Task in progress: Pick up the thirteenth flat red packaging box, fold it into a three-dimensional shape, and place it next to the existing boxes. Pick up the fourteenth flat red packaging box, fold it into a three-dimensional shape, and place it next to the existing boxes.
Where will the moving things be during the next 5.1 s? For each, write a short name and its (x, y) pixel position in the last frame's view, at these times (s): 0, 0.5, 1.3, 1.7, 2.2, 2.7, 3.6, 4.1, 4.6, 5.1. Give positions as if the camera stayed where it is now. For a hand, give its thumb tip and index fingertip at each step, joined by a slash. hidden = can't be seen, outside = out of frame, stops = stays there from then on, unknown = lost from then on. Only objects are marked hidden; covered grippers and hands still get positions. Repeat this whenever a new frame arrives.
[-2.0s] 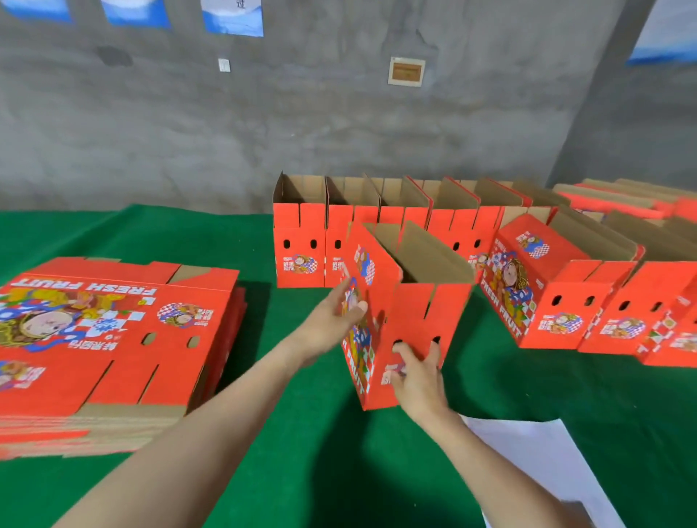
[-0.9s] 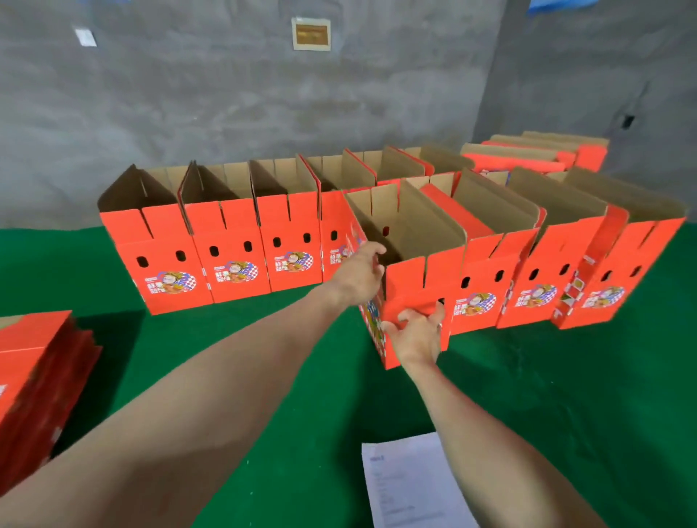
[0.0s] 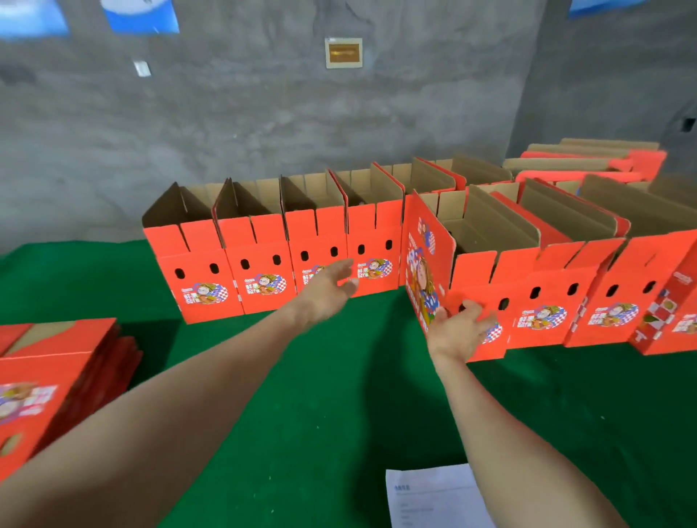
red fruit packaging box: (38, 381) (38, 381) outside outside outside outside outside outside outside outside
left hand: (357, 277)/(354, 256) (47, 395)/(35, 381) outside outside outside outside outside outside outside outside
right hand: (439, 311)/(460, 307) (237, 366)/(229, 356) (110, 462)/(107, 478) (172, 376)/(167, 393) (268, 361)/(297, 320) (141, 358)/(161, 343) (82, 377)/(217, 352) (220, 354)/(233, 429) (235, 388)/(273, 318) (204, 380)/(236, 386)

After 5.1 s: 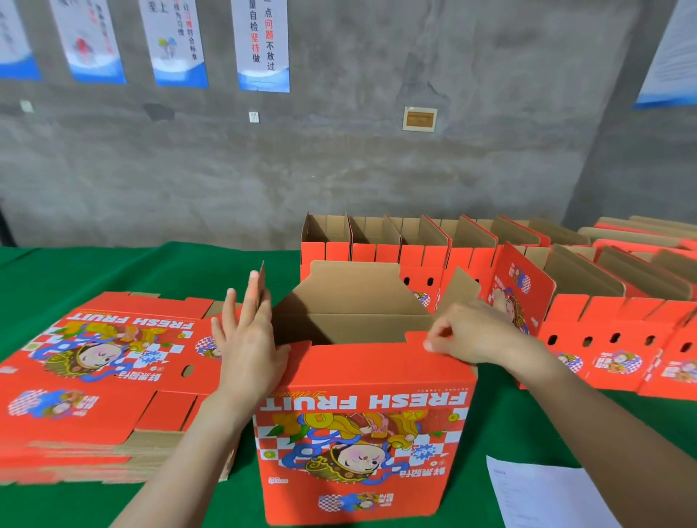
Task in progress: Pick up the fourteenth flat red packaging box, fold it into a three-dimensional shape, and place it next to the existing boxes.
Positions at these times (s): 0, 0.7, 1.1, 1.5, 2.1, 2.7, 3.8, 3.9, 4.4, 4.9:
red fruit packaging box: (362, 397) (358, 399) (357, 398) (355, 401) (357, 409) (357, 414) (359, 421) (358, 420) (359, 392) (370, 377)
left hand: (287, 346)/(265, 286) (314, 334)/(323, 310) (294, 331)/(312, 284) (295, 331)/(312, 299) (327, 343)/(313, 321) (327, 350)/(315, 314) (284, 334)/(276, 319) (274, 334)/(282, 338) (264, 320)/(272, 330) (266, 311)/(270, 323)
right hand: (421, 336)/(434, 346) (412, 344)/(402, 301) (409, 349)/(387, 322) (420, 344)/(422, 344) (410, 331)/(410, 321) (393, 348)/(398, 311) (411, 327)/(404, 312) (419, 321)/(412, 305) (451, 356)/(443, 374) (475, 342)/(451, 351)

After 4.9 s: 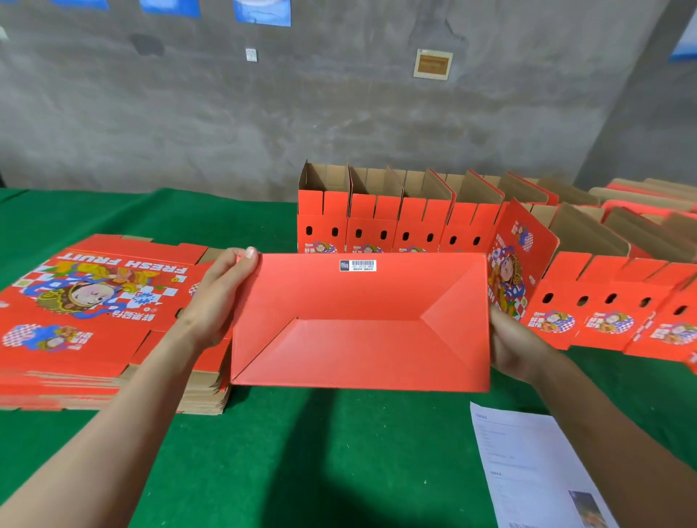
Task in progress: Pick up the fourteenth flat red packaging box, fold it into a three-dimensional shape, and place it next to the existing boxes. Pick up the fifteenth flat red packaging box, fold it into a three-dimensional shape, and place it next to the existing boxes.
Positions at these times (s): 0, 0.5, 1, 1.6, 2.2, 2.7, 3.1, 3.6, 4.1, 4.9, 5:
red fruit packaging box: (362, 321) (370, 322) (396, 308) (415, 299) (487, 290) (506, 287) (526, 290) (536, 289) (533, 281) stops
red fruit packaging box: (100, 305) (100, 305) (100, 305) (100, 305) (100, 305) (100, 305) (100, 305) (100, 305) (100, 305) (100, 305) (126, 295)
left hand: (255, 250)/(260, 264) (283, 304)/(283, 307) (367, 302)/(359, 291) (411, 275)/(409, 275) (497, 256)/(500, 251) (511, 249)/(520, 239) (534, 256)/(539, 248) (548, 258)/(551, 231) (549, 249)/(549, 235) (223, 276)/(220, 285) (188, 288)/(181, 286)
right hand: (470, 292)/(445, 301) (449, 346)/(452, 312) (397, 373)/(389, 343) (429, 364)/(406, 332) (511, 344)/(490, 310) (509, 319)/(513, 301) (524, 319)/(533, 310) (533, 309)/(543, 307) (535, 314)/(534, 271) (365, 294)/(366, 278) (336, 306)/(337, 291)

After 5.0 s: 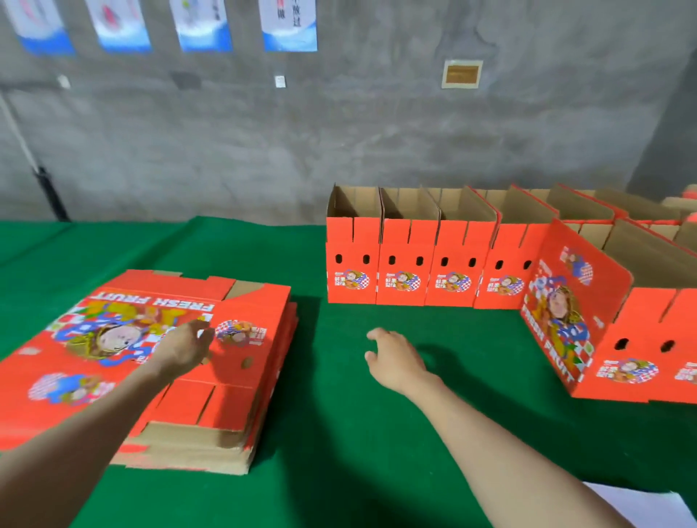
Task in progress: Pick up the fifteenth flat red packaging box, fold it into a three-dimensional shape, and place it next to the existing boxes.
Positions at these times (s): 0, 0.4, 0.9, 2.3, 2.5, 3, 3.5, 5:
red fruit packaging box: (142, 348) (154, 381) (199, 377) (374, 416) (374, 407) (393, 398) (423, 395) (411, 408)
left hand: (210, 331)/(203, 328) (215, 398)/(218, 375) (192, 369)/(194, 346) (234, 309)/(273, 311) (235, 290)/(268, 303) (296, 323)/(305, 343) (260, 321)/(277, 335) (338, 363)/(350, 349)
right hand: (368, 351)/(369, 332) (307, 389)/(320, 395) (338, 343)/(331, 358) (440, 331)/(467, 333) (465, 324)/(500, 343) (504, 343)/(531, 364) (561, 321)/(600, 395) (492, 370)/(471, 289)

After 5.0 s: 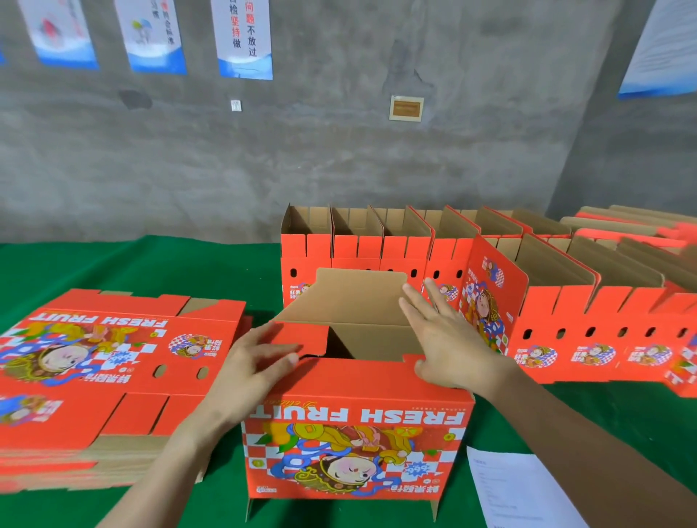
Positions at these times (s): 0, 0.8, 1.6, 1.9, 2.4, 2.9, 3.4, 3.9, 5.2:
red fruit packaging box: (354, 392) (354, 389) (355, 409) (354, 409) (353, 409) (354, 409) (350, 405) (350, 381) (447, 321)
left hand: (290, 357)/(301, 345) (303, 333)/(314, 301) (326, 346)/(308, 324) (324, 350)/(309, 316) (322, 357)/(300, 320) (315, 335)/(296, 313) (276, 324)/(266, 322) (256, 310)/(253, 321) (409, 316)/(412, 293)
right hand: (419, 355)/(401, 289) (424, 342)/(407, 325) (403, 347)/(401, 325) (397, 352)/(400, 320) (394, 356)/(399, 320) (401, 344)/(402, 321) (439, 382)/(436, 403) (450, 333)/(429, 351) (417, 378)/(427, 386)

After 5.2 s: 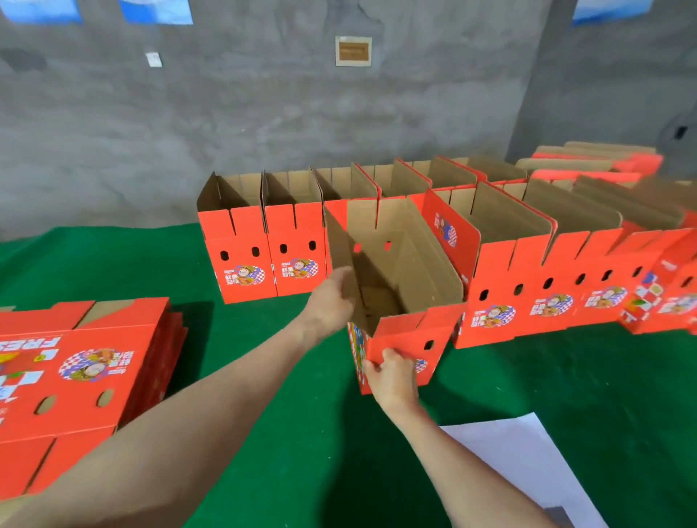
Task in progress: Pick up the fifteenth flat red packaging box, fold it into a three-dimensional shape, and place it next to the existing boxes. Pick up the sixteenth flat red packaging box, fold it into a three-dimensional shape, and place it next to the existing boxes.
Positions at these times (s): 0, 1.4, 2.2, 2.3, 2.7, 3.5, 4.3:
red fruit packaging box: (394, 294) (437, 276) (445, 267) stops
red fruit packaging box: (54, 381) (54, 381) (54, 381) outside outside (122, 430) (136, 454)
left hand: (346, 297)/(350, 268) (417, 253)/(423, 239) (5, 397)/(8, 388) outside (0, 453)/(7, 430) outside outside
right hand: (367, 361)/(378, 368) (428, 289)/(429, 244) (222, 366)/(222, 348) (197, 386)/(199, 368) (204, 431)/(211, 414) (293, 383)/(282, 388) (245, 341)/(261, 310)

